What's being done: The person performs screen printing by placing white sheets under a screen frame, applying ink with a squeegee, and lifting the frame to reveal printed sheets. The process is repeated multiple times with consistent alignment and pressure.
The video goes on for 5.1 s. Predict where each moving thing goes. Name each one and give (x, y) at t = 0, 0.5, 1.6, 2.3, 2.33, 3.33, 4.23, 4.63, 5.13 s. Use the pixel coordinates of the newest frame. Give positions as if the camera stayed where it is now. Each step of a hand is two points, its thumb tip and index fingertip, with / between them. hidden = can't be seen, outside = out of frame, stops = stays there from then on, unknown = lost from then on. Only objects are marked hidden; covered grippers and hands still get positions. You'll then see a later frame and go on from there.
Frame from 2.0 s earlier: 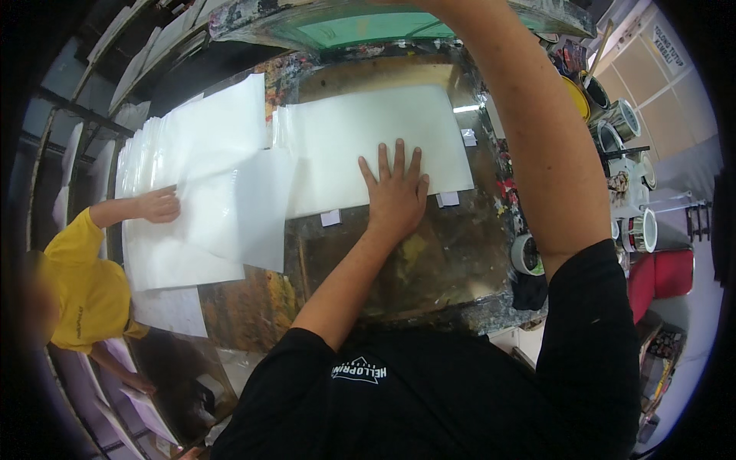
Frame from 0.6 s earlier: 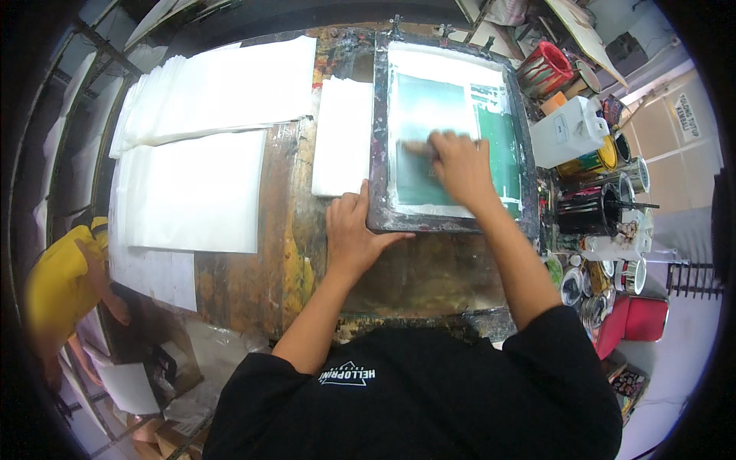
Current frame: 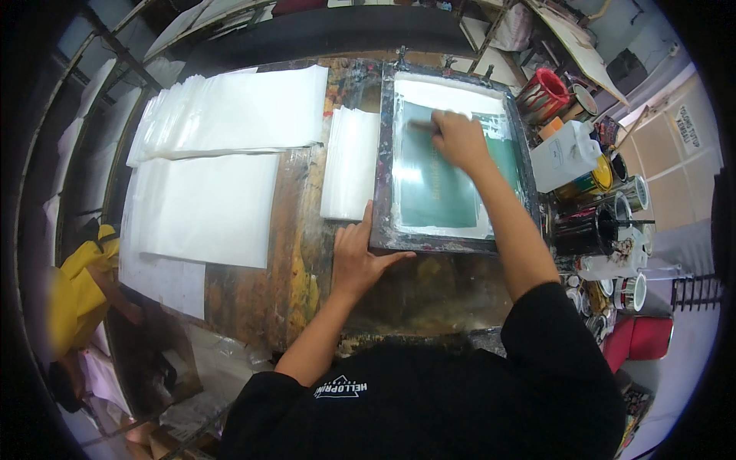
screen printing frame with green mesh: (453, 159) (481, 143) (501, 89) (499, 85) (498, 84) (451, 162) (464, 159) (480, 109) (486, 73)
small wooden squeegee: (435, 127) (466, 145) hidden hidden hidden (428, 160) (444, 202) (485, 68) (487, 32)
white plastic sheet: (358, 164) (358, 164) (294, 182) (274, 230) (274, 230) (274, 230) hidden hidden hidden
white plastic sheet: hidden hidden (442, 182) (429, 177) (427, 177) (354, 165) (354, 165) (425, 172) (421, 172)
left hand: (408, 257)/(367, 201) (425, 202)/(366, 145) (321, 185)/(300, 158) (464, 219)/(461, 189) (462, 217)/(457, 185) (404, 260)/(368, 209) (409, 233)/(369, 187) (418, 239)/(372, 183) (421, 241)/(365, 198)
right hand: (436, 138)/(438, 124) (437, 150)/(481, 140) (452, 14)/(491, 51) outside/(498, 38) outside/(495, 38) (438, 172)/(434, 153) (430, 212)/(456, 190) (450, 66)/(498, 76) (458, 18)/(498, 45)

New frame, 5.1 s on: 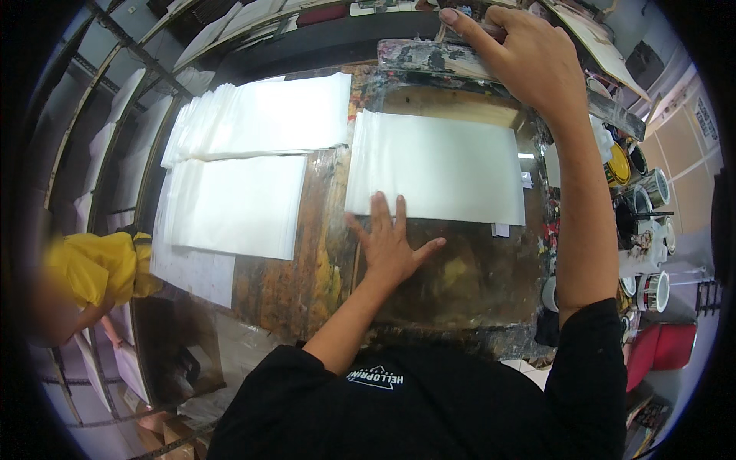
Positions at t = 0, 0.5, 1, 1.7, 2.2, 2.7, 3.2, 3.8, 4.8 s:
screen printing frame with green mesh: (489, 69) (498, 80) (500, 75) (512, 88) (507, 87) (507, 83) (501, 73) (502, 75) (468, 161)
small wooden squeegee: (485, 30) (485, 41) (482, 38) (476, 33) (477, 31) (480, 28) hidden hidden (450, 114)
white plastic sheet: (439, 168) (422, 181) (169, 306) (169, 306) (169, 306) (169, 306) (169, 306) hidden hidden
white plastic sheet: hidden hidden (438, 168) (438, 165) (439, 167) (441, 167) (444, 170) (444, 168) (381, 162)
left hand: (443, 237)/(389, 195) (375, 172)/(347, 156) (478, 216)/(470, 183) (472, 198)/(471, 179) (474, 201)/(473, 182) (474, 199)/(473, 181) (503, 239)/(485, 185) (495, 211)/(467, 160) (429, 258)/(392, 202)
right hand: (454, 20)/(500, 42) (454, 37)/(499, 47) (443, 10)/(502, 50) (443, 23)/(497, 53) (445, 25)/(498, 54) (446, 20)/(501, 55) (443, 7)/(506, 50) (446, 13)/(498, 47) (456, 125)/(455, 113)

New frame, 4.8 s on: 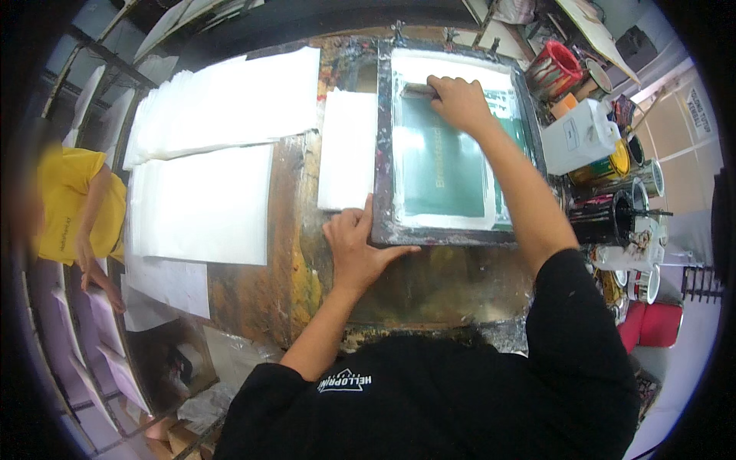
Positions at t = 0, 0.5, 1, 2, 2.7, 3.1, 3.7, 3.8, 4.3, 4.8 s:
screen printing frame with green mesh: (453, 145) (459, 143) (502, 118) (514, 62) (508, 52) (499, 61) (502, 60) (506, 64) (460, 145) (455, 141)
small wooden squeegee: (430, 91) (442, 149) (490, 79) hidden hidden hidden outside (497, 2) (447, 206) (432, 84)
white plastic sheet: hidden hidden hidden (433, 153) (427, 156) (422, 149) (418, 145) (420, 150) (352, 150) (352, 150)
left hand: (413, 253)/(369, 195) (412, 245)/(368, 190) (431, 184)/(360, 112) (375, 181)/(362, 148) (463, 202)/(464, 175) (467, 197)/(467, 170) (460, 205)/(449, 166) (460, 194)/(437, 146) (417, 244)/(369, 188) (414, 250)/(369, 193)
right hand: (436, 102)/(435, 89) (444, 161)/(448, 141) (458, 88)/(491, 79) outside/(500, 11) outside outside/(510, 4) outside outside (454, 223)/(451, 207) (439, 96)/(434, 80)

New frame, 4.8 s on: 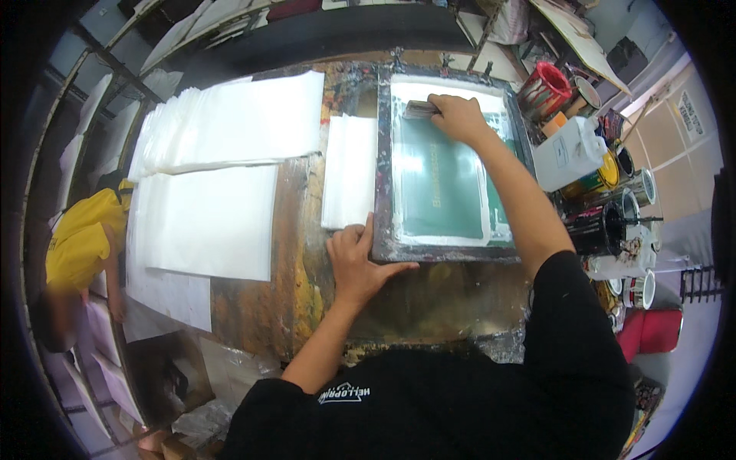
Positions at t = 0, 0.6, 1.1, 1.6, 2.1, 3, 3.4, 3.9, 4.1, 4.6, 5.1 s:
screen printing frame with green mesh: (451, 163) (458, 161) (483, 124) (500, 77) (496, 84) (504, 84) (493, 85) (457, 166) (452, 166) (451, 161) (461, 165)
small wooden squeegee: (429, 109) (444, 208) (482, 84) (491, 19) hidden hidden hidden (442, 227) (436, 215) (426, 97) (444, 216)
white plastic sheet: (354, 172) (354, 172) (424, 183) (433, 188) (113, 331) stops
white plastic sheet: hidden hidden hidden hidden (422, 172) (425, 175) (426, 178) (353, 173) stops
left hand: (412, 267)/(369, 213) (412, 258)/(369, 206) (421, 252)/(368, 194) (380, 187)/(344, 164) (456, 220)/(451, 186) (472, 222)/(467, 192) (467, 207)/(460, 170) (412, 261)/(367, 210) (411, 267)/(368, 216) (413, 270)/(368, 211) (413, 244)/(367, 197)
right hand: (435, 120)/(430, 105) (441, 216)/(451, 197) (449, 87)/(495, 90) (447, 11)/(500, 55) (452, 8)/(500, 44) outside/(500, 34) (449, 4)/(498, 38) (451, 242)/(446, 221) (441, 226)/(438, 209) (432, 105)/(430, 94) (433, 227)/(457, 205)

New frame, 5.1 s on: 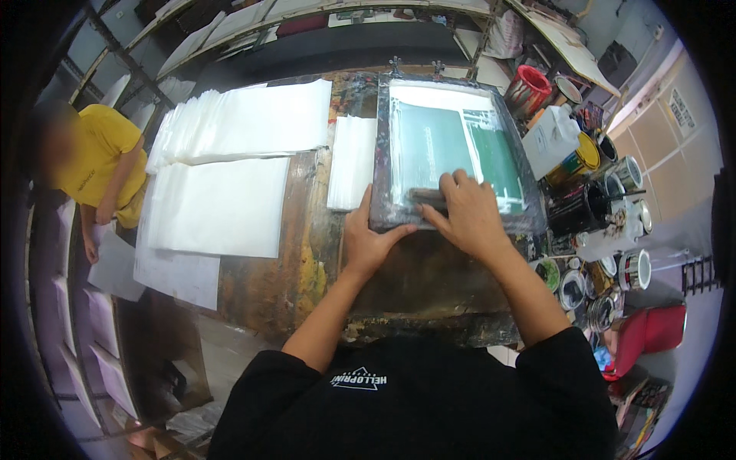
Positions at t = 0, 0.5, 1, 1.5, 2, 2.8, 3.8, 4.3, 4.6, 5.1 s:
screen printing frame with green mesh: (451, 152) (458, 79) (466, 73) (471, 72) (471, 70) (476, 81) (443, 157) (455, 152) (464, 121) (455, 64)
small wooden squeegee: (437, 195) (458, 43) (457, 37) hidden hidden hidden (425, 99) (433, 202) (451, 103) (456, 23)
white plastic sheet: (357, 161) (415, 166) (399, 151) (132, 221) (132, 221) (132, 221) (132, 221) (132, 221) (132, 221) hidden
white plastic sheet: hidden hidden hidden (422, 169) (417, 169) (361, 161) (361, 161) (361, 161) (361, 161) (415, 165)
left hand: (410, 223)/(370, 181) (417, 237)/(371, 192) (334, 169)/(314, 149) (455, 208)/(450, 180) (454, 198)/(453, 179) (425, 149)/(375, 118) (407, 257)/(369, 203) (407, 233)/(369, 190) (426, 189)/(373, 137) (418, 230)/(369, 192)
right hand: (427, 205)/(448, 186) (428, 40)/(468, 52) (427, 26)/(472, 55) (421, 6)/(468, 39) outside/(471, 34) (430, 34)/(473, 62) (427, 110)/(426, 100) (425, 213)/(444, 192) (425, 102)/(464, 99) (422, 16)/(471, 47)

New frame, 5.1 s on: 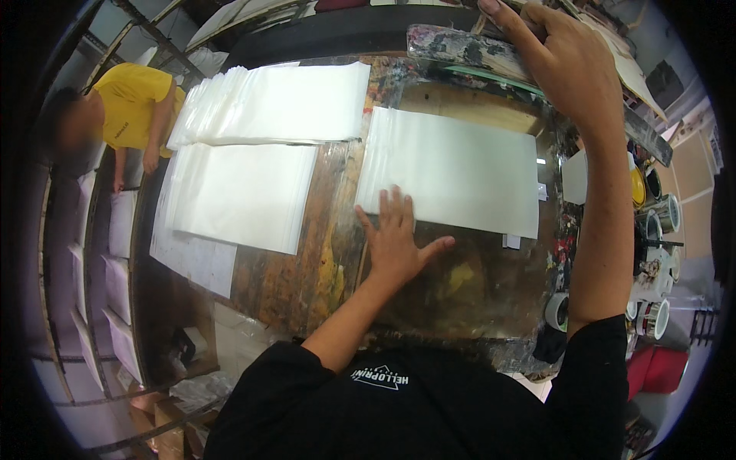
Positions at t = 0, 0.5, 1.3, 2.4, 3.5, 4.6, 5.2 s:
screen printing frame with green mesh: (517, 71) (518, 82) (532, 88) (484, 167) (518, 146) (531, 87) (533, 83)
small wooden squeegee: (523, 21) (519, 32) hidden (464, 171) (496, 148) hidden hidden
white plastic sheet: (453, 170) (464, 180) (349, 164) (349, 164) hidden hidden hidden
white plastic sheet: hidden hidden (454, 173) (389, 163) (389, 163) (363, 157) (355, 152)
white plastic sheet: hidden hidden hidden hidden hidden (487, 186) (472, 177)
left hand: (448, 240)/(400, 191) (471, 192)/(424, 151) (492, 251)/(486, 209) (430, 262)/(401, 207) (458, 199)/(398, 134) (319, 160)/(290, 136) (489, 226)/(493, 202)
right hand: (483, 5)/(537, 52) (492, 27)/(526, 41) outside/(524, 44) (469, 183)/(467, 165) (465, 145)/(511, 140) (471, 12)/(524, 51) outside/(533, 34)

